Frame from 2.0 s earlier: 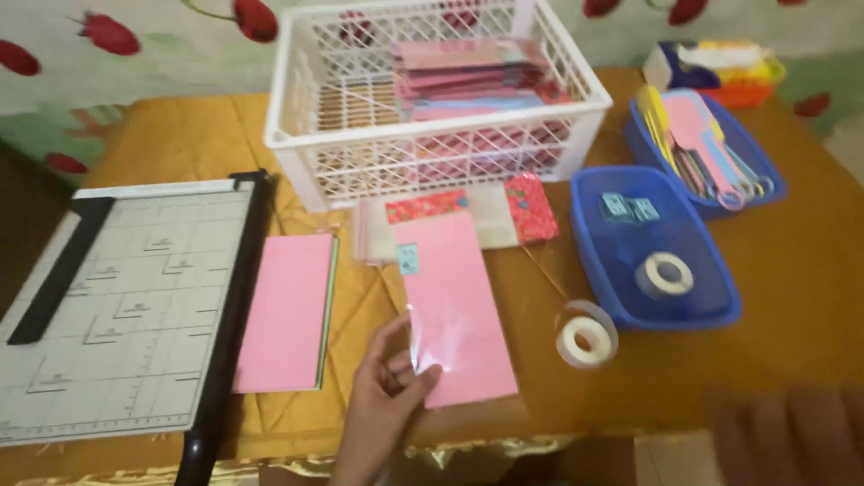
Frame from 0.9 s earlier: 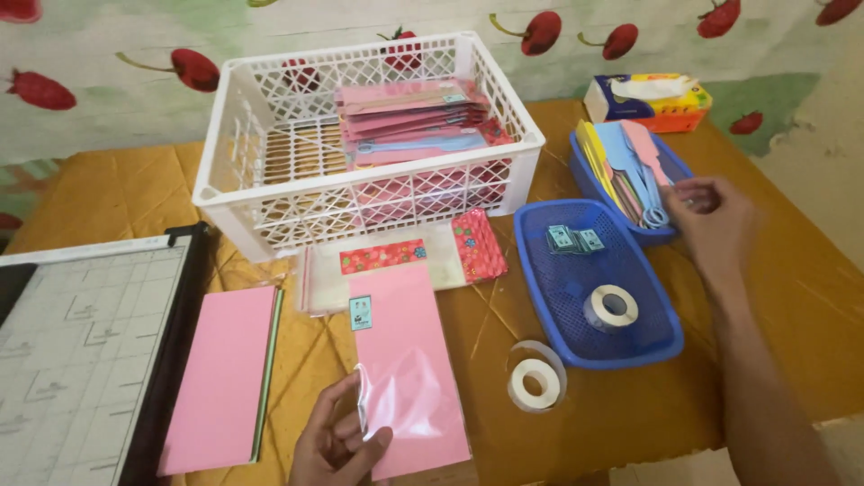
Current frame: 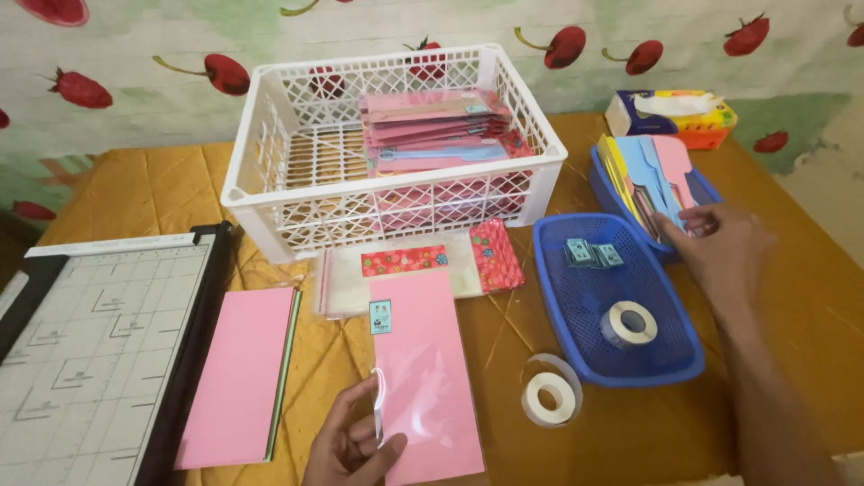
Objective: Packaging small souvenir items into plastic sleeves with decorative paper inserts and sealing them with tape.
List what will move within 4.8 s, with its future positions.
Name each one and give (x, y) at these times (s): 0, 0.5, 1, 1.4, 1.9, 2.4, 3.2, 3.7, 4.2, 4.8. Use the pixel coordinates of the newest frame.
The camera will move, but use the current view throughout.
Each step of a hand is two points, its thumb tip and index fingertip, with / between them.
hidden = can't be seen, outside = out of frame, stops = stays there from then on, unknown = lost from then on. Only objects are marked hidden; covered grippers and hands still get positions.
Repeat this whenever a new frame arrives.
clear plastic sleeve with pink insert: (424, 370) (424, 370) (403, 375) (380, 406) (375, 410) (376, 411) (380, 402) (381, 421) (401, 420) (408, 415)
light blue spatula: (652, 181) (677, 179) (696, 224) (614, 440) (582, 460) (557, 472) (415, 465) (417, 412) (429, 406) (412, 421)
left hand: (405, 440)/(383, 381) (404, 442)/(384, 379) (388, 449)/(374, 388) (365, 475)/(359, 409) (364, 479)/(354, 412) (365, 478)/(356, 411) (372, 476)/(357, 406) outside/(367, 413) outside/(373, 415) outside/(373, 417)
right hand: (657, 216)/(681, 222) (688, 217)/(684, 216) (745, 352)/(732, 344) outside outside outside outside outside/(514, 467) outside/(495, 442) outside/(478, 448)

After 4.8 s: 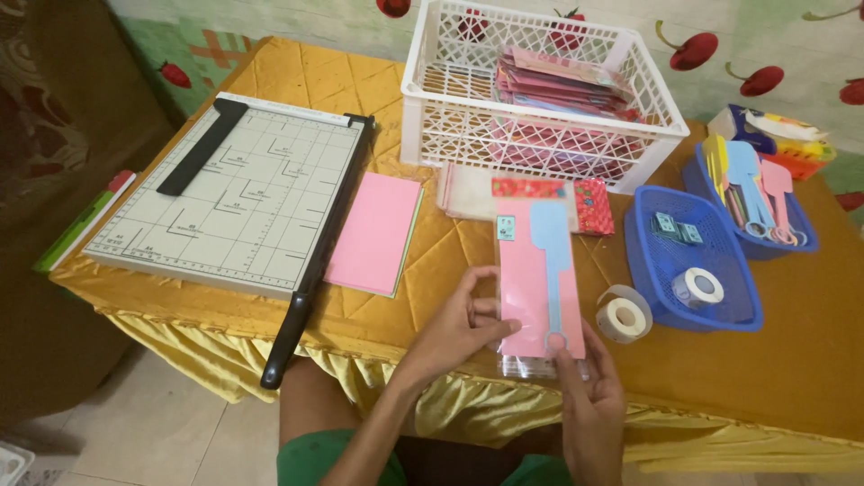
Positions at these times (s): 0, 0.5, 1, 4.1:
clear plastic sleeve with pink insert: (537, 274) (535, 270) (527, 263) (524, 298)
light blue spatula: (552, 270) (552, 267) (544, 259) (541, 292)
left hand: (520, 325)/(503, 273) (518, 322)/(502, 273) (513, 318)/(497, 272) (516, 282)/(507, 266)
right hand: (557, 349)/(575, 320) (568, 350)/(580, 320) (557, 336)/(559, 315) (563, 406)/(572, 378)

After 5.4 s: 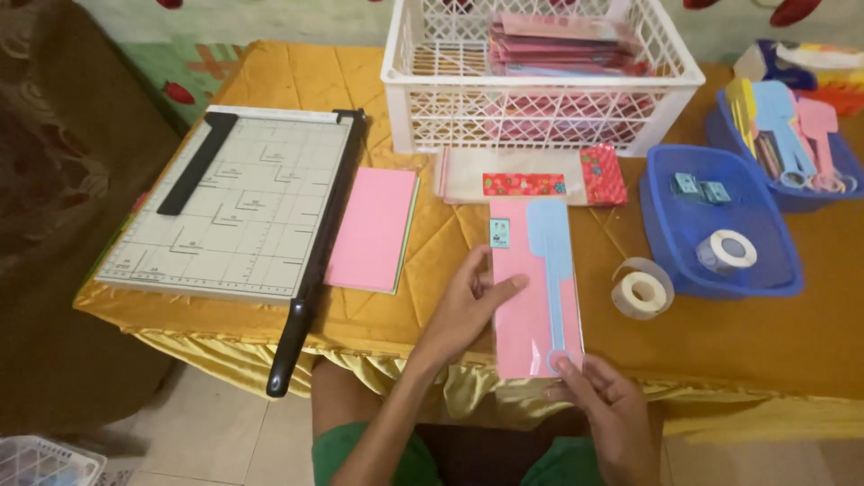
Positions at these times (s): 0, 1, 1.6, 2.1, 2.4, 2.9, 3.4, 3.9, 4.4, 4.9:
clear plastic sleeve with pink insert: (535, 281) (533, 275) (532, 272) (534, 275) (532, 278) (534, 275) (532, 282) (523, 289) stops
light blue spatula: (553, 278) (552, 273) (550, 268) (553, 271) (552, 275) (553, 273) (551, 279) (540, 289) (536, 287) (542, 282)
left hand: (525, 280)/(520, 257) (530, 278)/(518, 247) (530, 276)/(517, 250) (529, 281)/(518, 252) (529, 285)/(516, 252) (533, 282)/(521, 245) (506, 307)/(482, 254) (501, 315)/(480, 278) (494, 357)/(474, 325) (513, 363)/(504, 323)
right hand: (559, 364)/(552, 366) (575, 377)/(579, 344) (566, 375)/(601, 321) (567, 363)/(561, 339) (564, 365)/(558, 344) (563, 363)/(581, 315) (546, 358)/(557, 318) (556, 378)/(581, 341) (560, 373)/(585, 342) (522, 383)/(526, 363)

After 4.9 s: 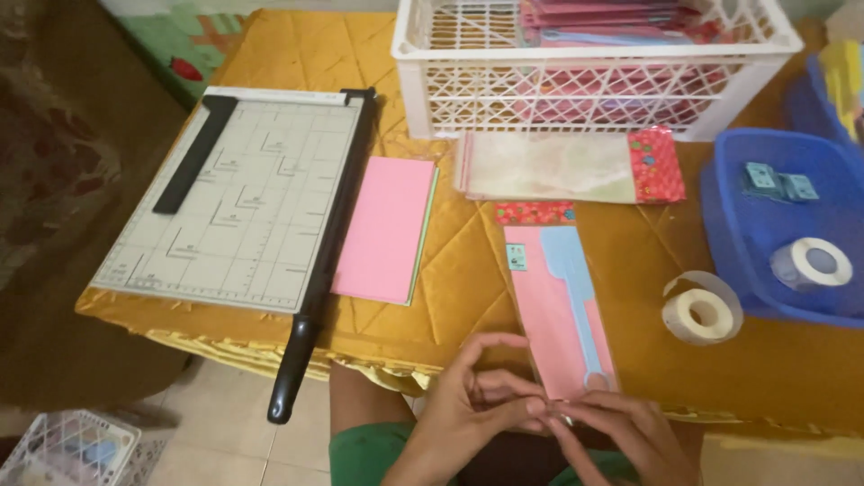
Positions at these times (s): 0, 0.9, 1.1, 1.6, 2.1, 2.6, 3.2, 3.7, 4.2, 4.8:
left hand: (541, 404)/(530, 349) (545, 407)/(522, 364) (546, 408)/(520, 365) (545, 400)/(515, 361) (549, 400)/(517, 362) (549, 408)/(519, 368) (551, 402)/(516, 366) (561, 403)/(525, 364) stops
right hand: (550, 418)/(556, 398) (568, 429)/(573, 403) (567, 427)/(570, 406) (565, 411)/(558, 404) (563, 416)/(556, 408) (570, 425)/(566, 408) (571, 427)/(567, 405) (576, 428)/(574, 404) (573, 419)/(573, 401) (566, 415)/(567, 396)

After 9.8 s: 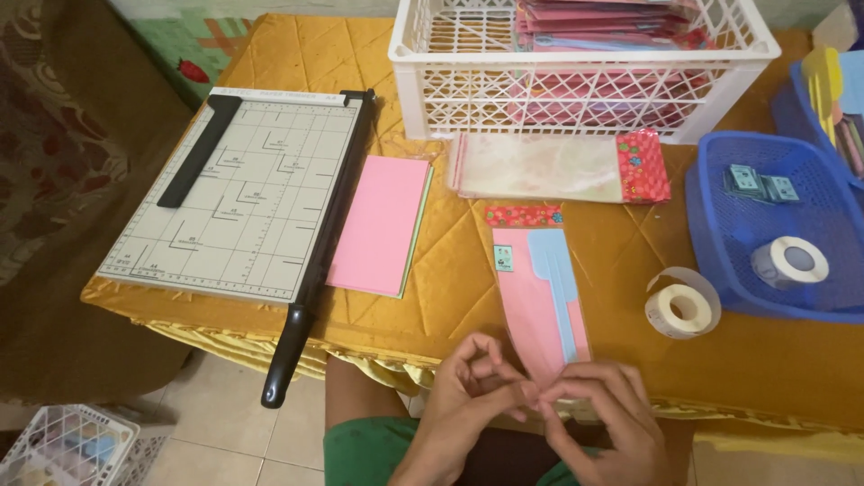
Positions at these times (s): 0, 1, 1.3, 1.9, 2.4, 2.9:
clear plastic sleeve with pink insert: (540, 297) (538, 296) (538, 299) (535, 299) (525, 302) (510, 298)
light blue spatula: (559, 297) (557, 296) (556, 298) (554, 299) (547, 304) (530, 300)
left hand: (537, 387)/(503, 370) (530, 391)/(500, 375) (517, 386)/(501, 371) (513, 400)/(526, 391) (496, 401)/(497, 390) (477, 391)/(477, 388)
right hand: (545, 402)/(545, 398) (553, 409)/(549, 403) (548, 408)/(543, 403) (540, 402)/(537, 397) (581, 388)/(571, 385) (640, 372)/(634, 369)

